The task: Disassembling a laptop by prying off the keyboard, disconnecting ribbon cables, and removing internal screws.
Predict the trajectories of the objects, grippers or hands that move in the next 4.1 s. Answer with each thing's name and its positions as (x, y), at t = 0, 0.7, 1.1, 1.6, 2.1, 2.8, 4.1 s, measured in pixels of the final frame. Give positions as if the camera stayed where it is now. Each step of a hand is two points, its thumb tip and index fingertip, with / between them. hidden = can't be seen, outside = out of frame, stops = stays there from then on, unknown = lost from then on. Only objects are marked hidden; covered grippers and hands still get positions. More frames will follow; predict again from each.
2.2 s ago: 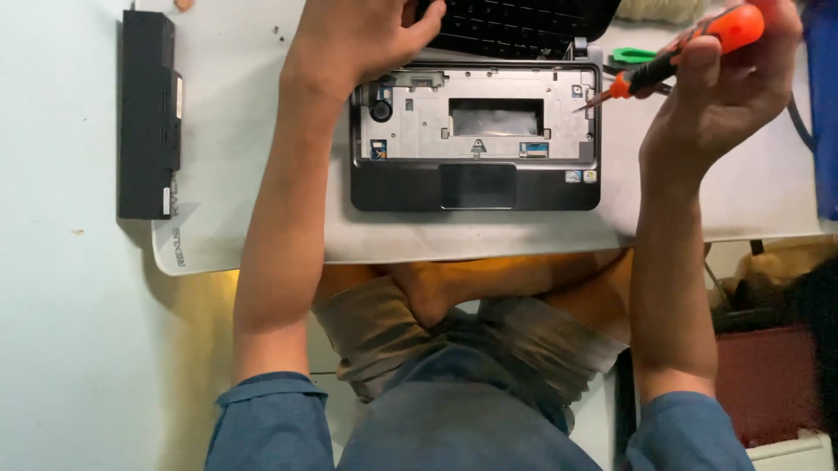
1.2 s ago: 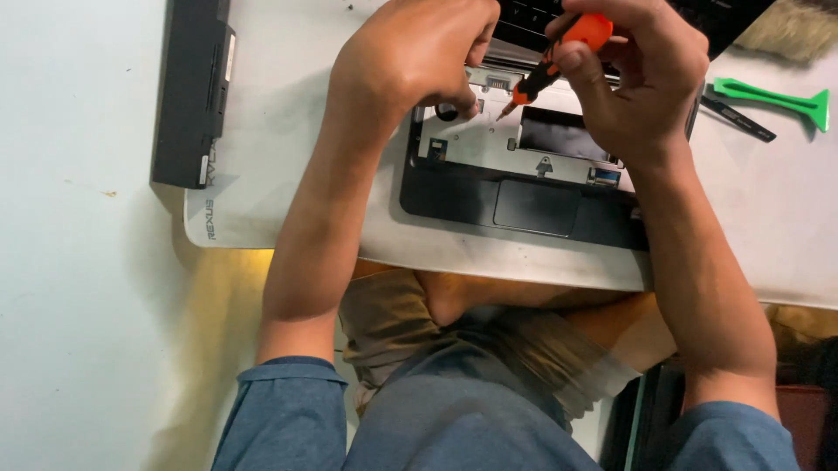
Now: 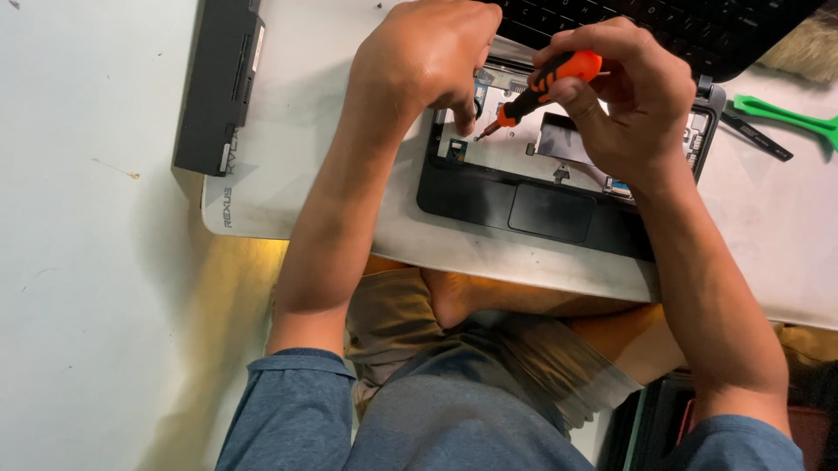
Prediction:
orange and black screwdriver: (540, 92) (539, 97) (524, 93) (488, 110) (487, 107) hidden (451, 98)
left hand: (457, 142)/(465, 68) (452, 91)/(453, 54) (437, 84)/(417, 54) (430, 84)/(431, 49) (437, 83)/(430, 54) (430, 75)/(434, 69) (427, 63)/(452, 65)
right hand: (545, 86)/(565, 44) (540, 92)/(561, 54) (531, 101)/(558, 57) (492, 121)/(507, 78) (492, 117)/(507, 77) (439, 94)/(479, 85) (424, 98)/(452, 61)

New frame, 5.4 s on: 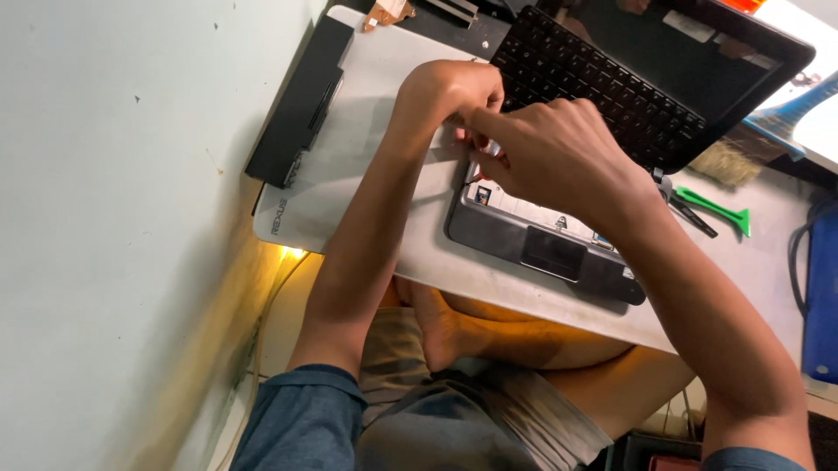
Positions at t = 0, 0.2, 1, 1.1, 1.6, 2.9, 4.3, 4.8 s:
orange and black screwdriver: (492, 152) (497, 152) (506, 144) (492, 157) (500, 152) (626, 134) hidden (714, 198)
left hand: (472, 134)/(475, 132) (474, 137)/(476, 135) (480, 127)/(482, 128) (478, 128)/(480, 126) (475, 129)/(474, 133) (557, 144)/(551, 138) (632, 180)/(623, 176) (622, 171)/(615, 171)
right hand: (481, 153)/(487, 136) (482, 164)/(491, 131) (485, 145)/(493, 129) (493, 164)/(487, 135) (498, 160)/(490, 130) (625, 124)/(642, 120) unknown

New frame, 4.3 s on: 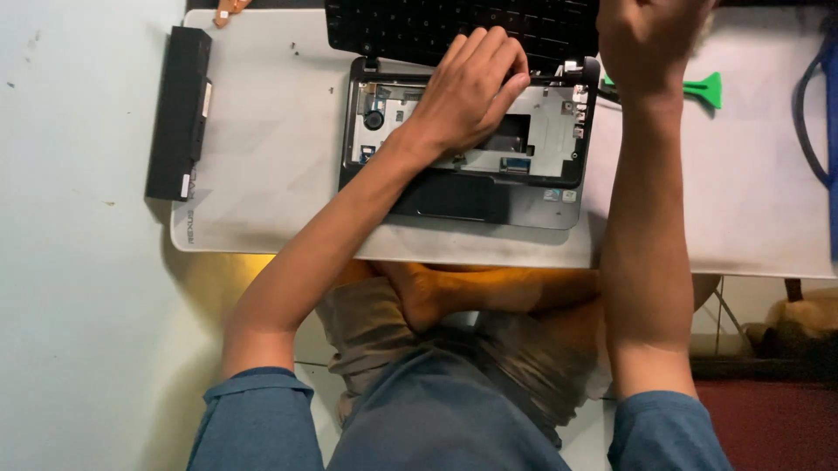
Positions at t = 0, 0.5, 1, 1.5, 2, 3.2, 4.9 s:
orange and black screwdriver: hidden (641, 51) (605, 141) (604, 138) (595, 149) (584, 171) (602, 172)
left hand: (523, 71)/(517, 70) (512, 65)/(509, 68) (514, 69)/(512, 72) (512, 71)/(512, 74) (516, 74)/(517, 77) (553, 107)/(517, 81) (535, 82)/(512, 72)

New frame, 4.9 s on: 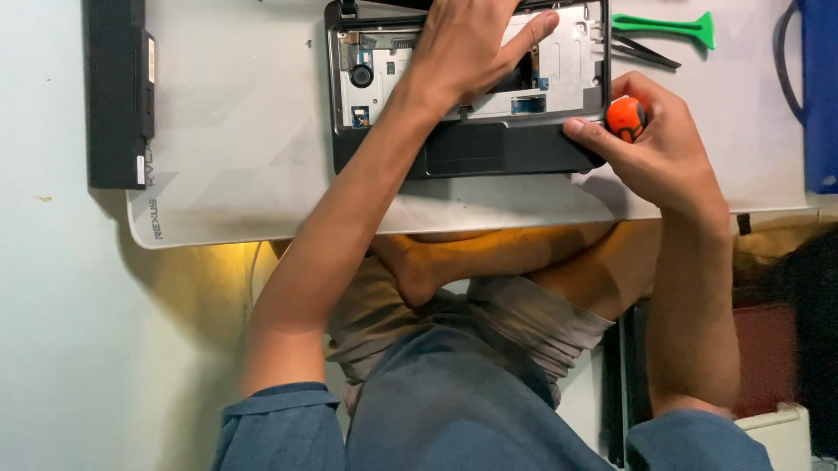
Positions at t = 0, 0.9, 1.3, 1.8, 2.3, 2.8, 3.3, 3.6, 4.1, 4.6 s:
orange and black screwdriver: (626, 118) (655, 115) (630, 137) (619, 114) (569, 123) (567, 140) (581, 148) (581, 155) (665, 142) (620, 140)
laptop palm rest cover with silver plate: (471, 97) (483, 83) (490, 68) (506, 60) (505, 62) (499, 68) (504, 73) (497, 81) (480, 86) (474, 94)
left hand: (550, 15)/(518, 3) (529, 171)/(563, 20) (525, 141)/(569, 23) (529, 126)/(583, 20) (524, 132)/(584, 27) (517, 140)/(575, 34) (525, 140)/(579, 36) (522, 152)/(576, 44) (525, 177)/(562, 52) (530, 181)/(557, 47)
right hand: (570, 129)/(595, 115) (646, 128)/(611, 86) (610, 155)/(589, 120) (581, 117)/(583, 94) (558, 116)/(574, 107) (543, 128)/(563, 119) (554, 150)/(569, 121) (552, 147)/(574, 117) (629, 120)/(641, 82) (578, 137)/(597, 88)

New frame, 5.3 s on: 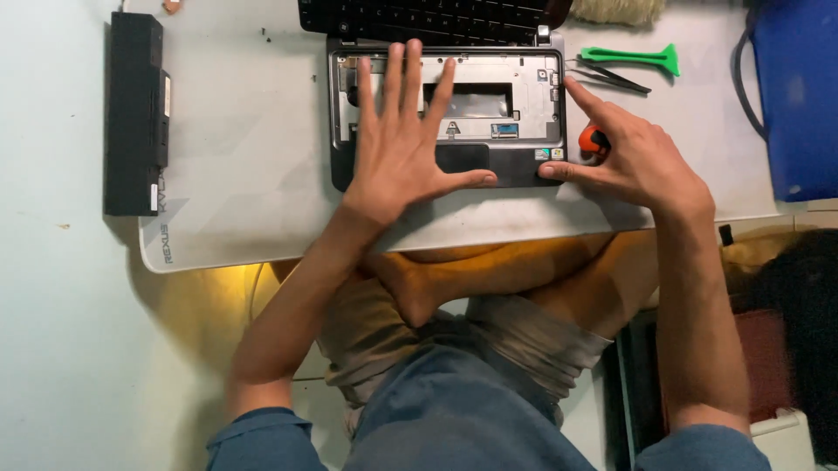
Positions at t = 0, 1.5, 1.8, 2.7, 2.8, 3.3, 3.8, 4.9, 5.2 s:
orange and black screwdriver: (594, 140) (578, 148) (591, 134) (284, 32) (286, 36) outside outside outside outside
laptop palm rest cover with silver plate: (448, 116) (434, 144) (445, 125) (431, 117) stops
tiny dark screw: (313, 77) (313, 77) (313, 77) (287, 92) (288, 92) (441, 52) (468, 38) stops
left hand: (496, 182)/(446, 57) (531, 202)/(524, 101) (517, 192)/(519, 127) (354, 200)/(363, 172) (354, 202)/(362, 173) (397, 47)/(387, 40) (465, 44)/(462, 36) (470, 37)/(468, 38) (474, 41)/(469, 41)
right hand: (543, 178)/(566, 79) (554, 179)/(549, 79) (558, 169)/(555, 82) (283, 36)/outside (284, 35)/outside outside outside outside outside

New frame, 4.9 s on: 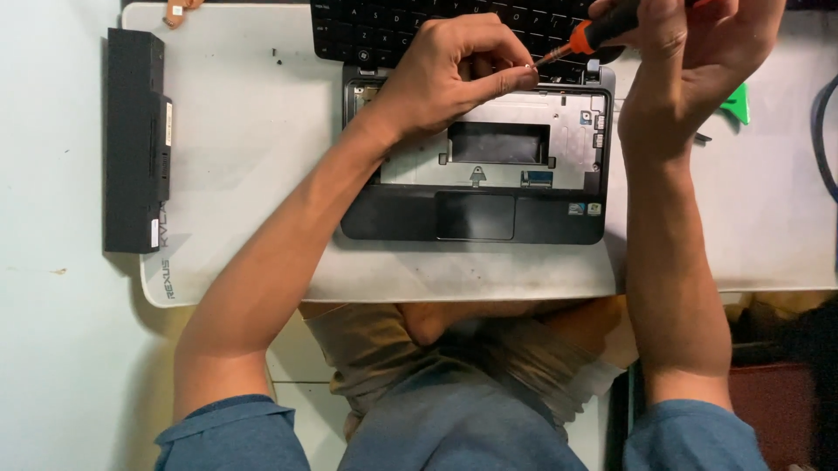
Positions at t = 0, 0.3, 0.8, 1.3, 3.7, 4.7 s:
orange and black screwdriver: (623, 18) (606, 24) (603, 27) (594, 34) (283, 115) (311, 145)
right hand: outside (645, 1)/outside (653, 10)/outside (649, 34)/outside (275, 94)/(269, 78) (251, 152)/(248, 80)

